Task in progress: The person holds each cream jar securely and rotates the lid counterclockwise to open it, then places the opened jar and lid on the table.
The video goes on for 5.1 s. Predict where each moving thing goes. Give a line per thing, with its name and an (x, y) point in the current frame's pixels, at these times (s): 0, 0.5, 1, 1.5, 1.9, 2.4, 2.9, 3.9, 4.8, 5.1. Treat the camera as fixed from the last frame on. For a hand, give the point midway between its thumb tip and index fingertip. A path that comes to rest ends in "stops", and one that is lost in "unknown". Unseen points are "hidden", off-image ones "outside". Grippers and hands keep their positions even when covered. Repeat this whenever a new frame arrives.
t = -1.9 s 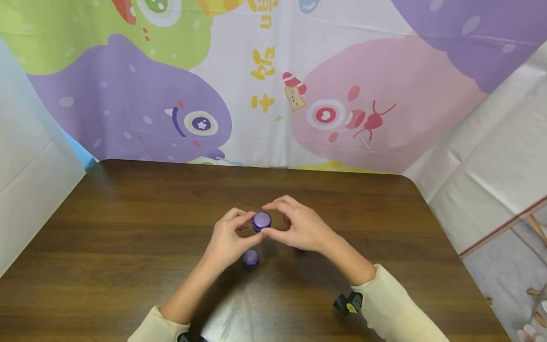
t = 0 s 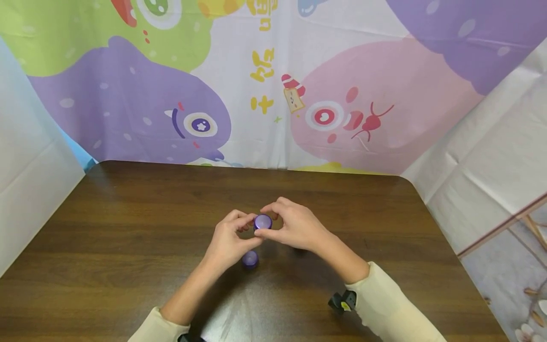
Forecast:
small purple cream jar: (260, 227) (260, 230) (259, 229) (258, 228) (251, 226) (247, 226) stops
left hand: (259, 225) (259, 226) (260, 227) (257, 228) (252, 227) (248, 225) (245, 225) (245, 231) stops

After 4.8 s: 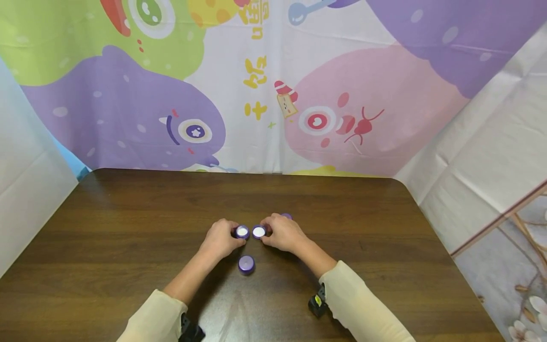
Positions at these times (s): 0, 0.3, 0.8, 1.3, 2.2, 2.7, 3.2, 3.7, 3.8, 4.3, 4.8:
left hand: (242, 234) (243, 234) (255, 220) (269, 219) (277, 220) (277, 222) (280, 222) (280, 221) (280, 221) (277, 218) (271, 219)
right hand: (260, 229) (260, 228) (274, 219) (287, 218) (288, 220) (286, 219) (285, 220) (285, 217) (284, 216) (280, 215) (274, 214)

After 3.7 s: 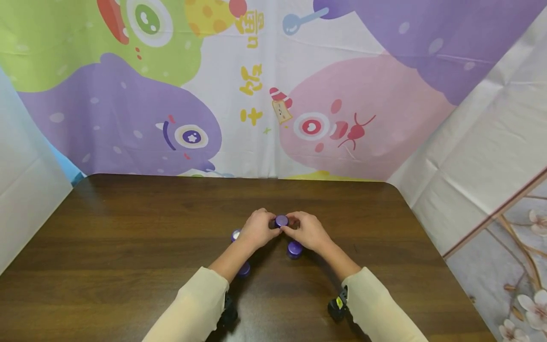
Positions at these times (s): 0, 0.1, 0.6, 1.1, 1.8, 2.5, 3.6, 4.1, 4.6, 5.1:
small purple cream jar with lid: (281, 222) (281, 221) (276, 220) (271, 220) (268, 226) stops
left hand: (276, 224) (276, 224) (273, 222) (267, 223) (265, 229) stops
right hand: (281, 221) (280, 220) (276, 218) (270, 217) (264, 226) (262, 223) stops

